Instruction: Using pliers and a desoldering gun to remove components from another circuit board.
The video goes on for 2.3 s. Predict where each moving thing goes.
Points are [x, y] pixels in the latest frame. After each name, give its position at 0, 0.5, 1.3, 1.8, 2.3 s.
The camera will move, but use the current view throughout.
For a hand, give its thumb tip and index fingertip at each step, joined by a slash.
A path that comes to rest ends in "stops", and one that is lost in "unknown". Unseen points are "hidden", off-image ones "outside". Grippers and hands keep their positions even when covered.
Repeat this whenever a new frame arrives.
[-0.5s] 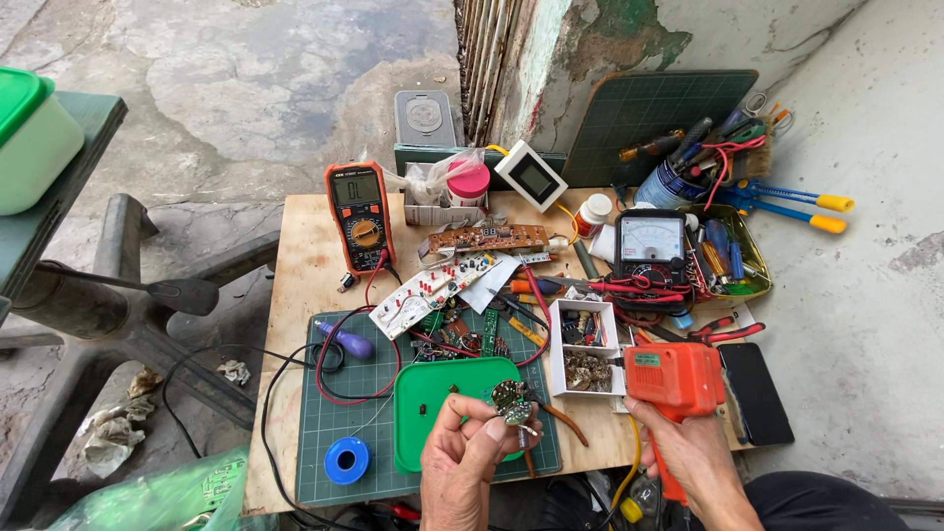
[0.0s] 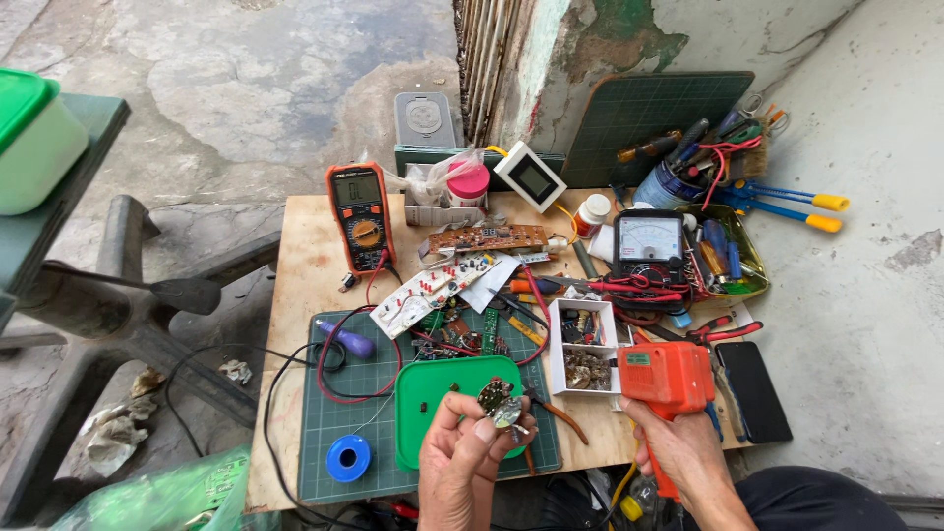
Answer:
orange desoldering gun: [667, 381] [680, 418] [643, 398] [631, 398] [698, 451]
small round circuit board: [500, 403] [511, 421] [529, 434] [523, 416] [489, 416]
left hand: [490, 425]/[484, 418] [504, 443]/[501, 436] [518, 451]/[528, 439] [514, 436]/[512, 434] [476, 432]/[475, 427]
right hand: [623, 399]/[632, 430] [586, 433]/[576, 415] [554, 434]/[548, 397] [557, 423]/[556, 423] [675, 405]/[624, 437]

